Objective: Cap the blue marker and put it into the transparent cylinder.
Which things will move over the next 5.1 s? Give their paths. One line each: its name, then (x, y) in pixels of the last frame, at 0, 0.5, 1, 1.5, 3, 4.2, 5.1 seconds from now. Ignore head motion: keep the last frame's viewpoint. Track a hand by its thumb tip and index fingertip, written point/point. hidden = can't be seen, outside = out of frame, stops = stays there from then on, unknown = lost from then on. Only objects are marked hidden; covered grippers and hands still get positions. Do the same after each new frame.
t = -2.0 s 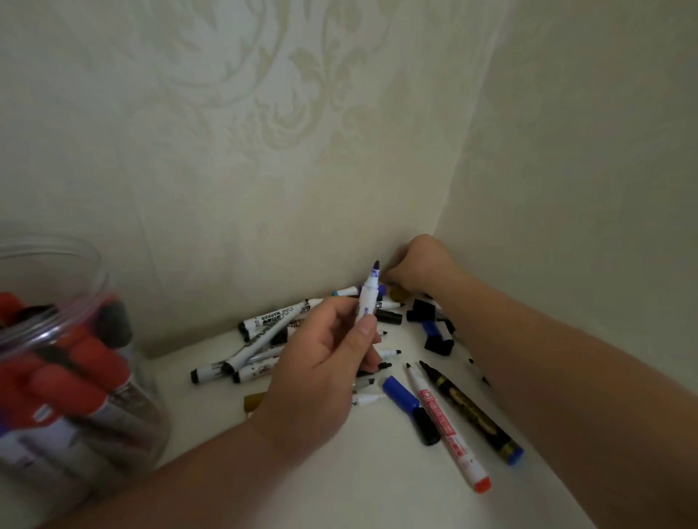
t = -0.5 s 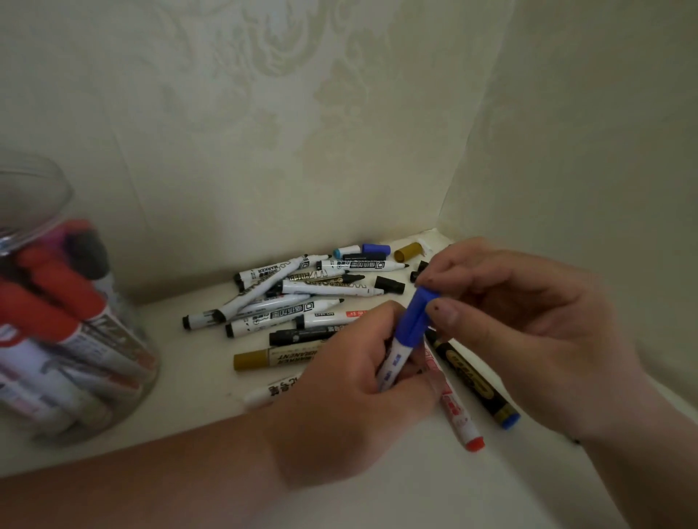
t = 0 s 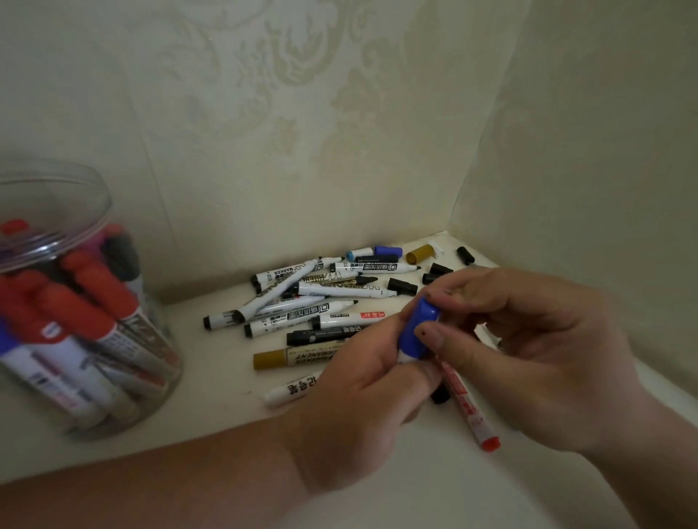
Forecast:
white whiteboard marker with blue print: (407, 356) (422, 352) (451, 360) (412, 356) (419, 358) (422, 360) (433, 369)
black and gold marker with blue end: (490, 378) (490, 378) (490, 378) (497, 373) (456, 382) (446, 401) (464, 374)
blue marker cap: (419, 328) (443, 319) (532, 260) (517, 404) (504, 292) (481, 337) hidden
left hand: (443, 371)/(458, 367) (460, 346)/(450, 364) (477, 362)/(481, 378) (431, 348)/(452, 338) (478, 375)/(493, 336) (481, 368)/(473, 384) (472, 391)/(487, 356)
right hand: (432, 324)/(431, 291) (461, 320)/(469, 295) (539, 232)/(529, 232) (473, 368)/(493, 372) (502, 288)/(509, 263) (481, 339)/(477, 311) (462, 337)/(460, 323)

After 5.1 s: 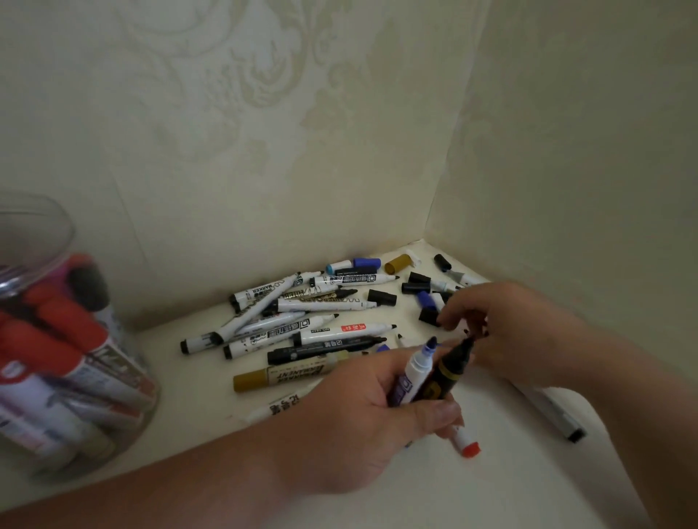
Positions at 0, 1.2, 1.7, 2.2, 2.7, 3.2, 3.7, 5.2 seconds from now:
white whiteboard marker with blue print: (412, 378) (399, 365) (404, 363) (402, 363) (396, 363) (368, 332) (369, 340) (378, 356)
black and gold marker with blue end: (440, 383) (433, 383) (435, 394) (427, 403) (422, 419) (389, 397) (406, 406) (418, 422)
blue marker cap: (366, 263) (504, 309) (481, 326) (465, 340) (462, 346) (444, 328) (467, 352) (451, 309)
left hand: (451, 398)/(464, 362) (445, 372)/(462, 360) (451, 367)/(461, 379) (444, 370)/(455, 374) (444, 371)/(453, 390) (426, 338)/(414, 389) (429, 373)/(441, 384) (449, 373)/(448, 382)
right hand: (440, 344)/(438, 331) (518, 298)/(504, 295) (476, 310)/(466, 292) (459, 321)/(456, 302) (455, 329)/(454, 317) (459, 319)/(440, 304) (473, 346)/(465, 334) (477, 332)/(442, 270)

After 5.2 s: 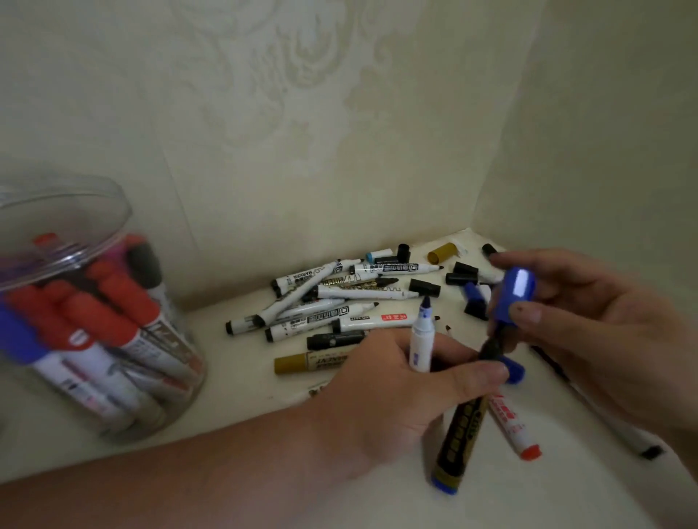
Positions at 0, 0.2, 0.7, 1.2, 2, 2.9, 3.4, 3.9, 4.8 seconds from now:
white whiteboard marker with blue print: (421, 347) (460, 384) (451, 393) (488, 442) (455, 370) (442, 349) (439, 356) (443, 359) (430, 351)
black and gold marker with blue end: (467, 420) (452, 450) (429, 420) (411, 396) hidden hidden hidden hidden hidden
white marker with gold label and blue end: hidden (521, 287) (521, 287) (521, 287) (513, 283) (459, 349) (439, 360) (445, 366) (441, 355)
blue marker cap: (509, 370) (509, 370) (509, 370) (509, 370) (509, 370) (509, 370) (509, 370) (499, 360) (493, 356)
blue marker cap: (514, 296) (558, 286) (515, 335) (521, 345) (521, 345) (521, 345) (521, 345) (517, 346) (516, 329)
left hand: (502, 370)/(500, 380) (517, 399)/(484, 395) (466, 401)/(454, 390) (499, 470)/(535, 476) (474, 368)/(502, 356) (479, 360)/(483, 340) (470, 367)/(490, 331) (483, 378)/(496, 362) (470, 347)/(483, 331)
right hand: (541, 325)/(497, 256) (541, 305)/(545, 249) (513, 319)/(515, 308) (574, 282)/(586, 299) (541, 287)/(538, 282) (448, 379)/(484, 405) (526, 326)/(536, 319) (486, 363)/(490, 352) (509, 373)/(519, 337)

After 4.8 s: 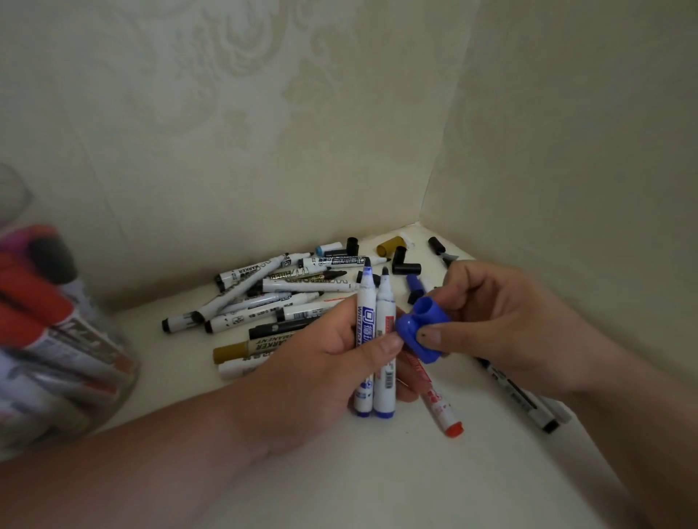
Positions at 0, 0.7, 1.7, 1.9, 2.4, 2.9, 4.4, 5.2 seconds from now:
white whiteboard marker with blue print: (365, 338) (364, 337) (381, 343) (376, 341) (380, 342) (372, 345) (363, 324) (367, 347)
white marker with gold label and blue end: (385, 344) (385, 345) (403, 361) (400, 354) (402, 363) (391, 373) (384, 367) (400, 374)
blue marker cap: (418, 339) (410, 347) (438, 296) (441, 285) (429, 307) (429, 312) (445, 299) (435, 351)
blue marker cap: (431, 312) (432, 312) (484, 271) (489, 267) (468, 292) (464, 290) (506, 281) (484, 331)
left hand: (401, 332)/(415, 317) (405, 347)/(413, 311) (418, 365)/(438, 327) (416, 358)/(434, 319) (420, 369)/(433, 333) (410, 373)/(422, 342) (420, 338)/(403, 366) (429, 376)/(415, 401)
right hand: (429, 354)/(442, 320) (423, 337)/(440, 316) (464, 284)/(497, 260) (467, 281)/(508, 259) (454, 302)/(488, 278) (438, 305)/(474, 284) (466, 291)/(466, 298) (417, 343)/(431, 367)

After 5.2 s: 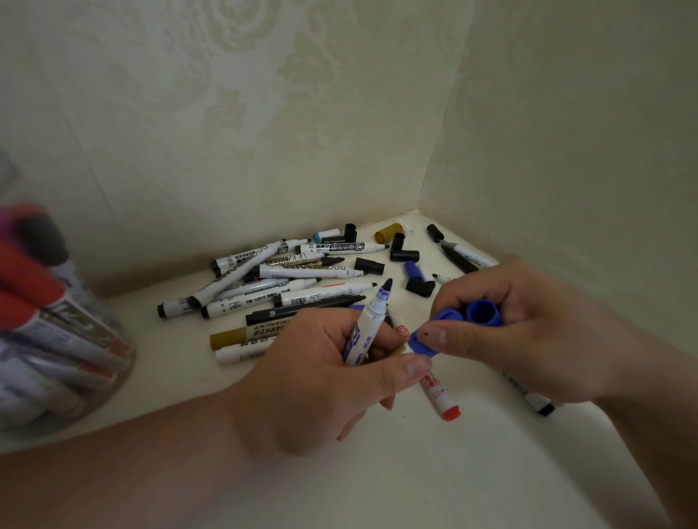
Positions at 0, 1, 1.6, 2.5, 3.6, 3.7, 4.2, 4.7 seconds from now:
white whiteboard marker with blue print: (365, 330) (419, 316) (413, 326) (399, 348) (411, 362) (403, 347) (392, 330) (410, 338)
white marker with gold label and blue end: (398, 358) (406, 381) (409, 378) (434, 374) (373, 364) (367, 349) (356, 324) (371, 332)
blue marker cap: (434, 333) (464, 351) (459, 354) (469, 357) (401, 320) (393, 302) (378, 277) (396, 287)
blue marker cap: (483, 314) (469, 275) (438, 304) (504, 249) (445, 326) stops
blue marker cap: (358, 309) (358, 309) (358, 309) (358, 309) (358, 309) (358, 301) (446, 235) (467, 295)
left hand: (427, 359)/(413, 384) (420, 322)/(444, 353) (428, 327)/(435, 363) (454, 363)/(440, 367) (440, 389)/(449, 381) (432, 367)/(449, 334) (403, 320)/(405, 326) (420, 334)/(416, 340)
right hand: (416, 327)/(429, 351) (467, 270)/(444, 276) (432, 318)/(417, 307) (501, 256)/(503, 246) (378, 297)/(362, 290) (382, 305)/(363, 298) (451, 232)/(456, 258) (469, 296)/(447, 300)

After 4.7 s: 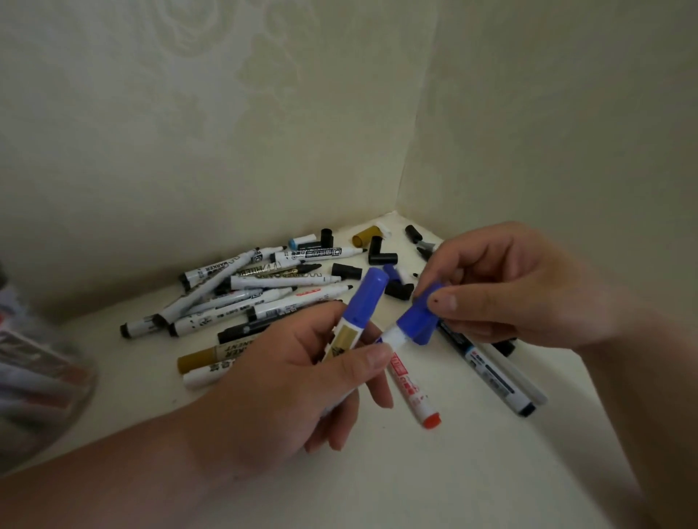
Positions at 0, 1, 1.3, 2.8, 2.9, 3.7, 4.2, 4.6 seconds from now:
white whiteboard marker with blue print: (382, 349) (369, 345) (341, 372) hidden hidden (355, 339) hidden hidden
black and gold marker with blue end: hidden hidden hidden (330, 353) (329, 354) (356, 357) (377, 359) (384, 365)
white marker with gold label and blue end: (341, 345) (339, 340) (330, 325) (296, 318) (298, 323) (342, 367) (325, 351) (329, 358)
blue marker cap: (365, 297) (364, 292) (352, 280) (336, 288) (338, 296) (392, 351) (343, 294) (350, 301)
blue marker cap: (422, 312) (395, 321) (386, 307) (420, 307) (423, 311) (372, 282) (388, 266) (417, 269)
left hand: (391, 344)/(389, 350) (391, 334)/(377, 364) (367, 318)/(380, 345) (331, 345)/(303, 328) (324, 350)/(301, 326) (340, 375)/(342, 347) (388, 367)/(372, 330) (399, 367)/(379, 337)
right hand: (439, 303)/(419, 306) (402, 323)/(399, 321) (412, 314)/(378, 287) (411, 282)/(411, 293) (410, 284)/(408, 293) (417, 268)/(405, 284) (438, 239)/(433, 264) (450, 230)/(437, 244)

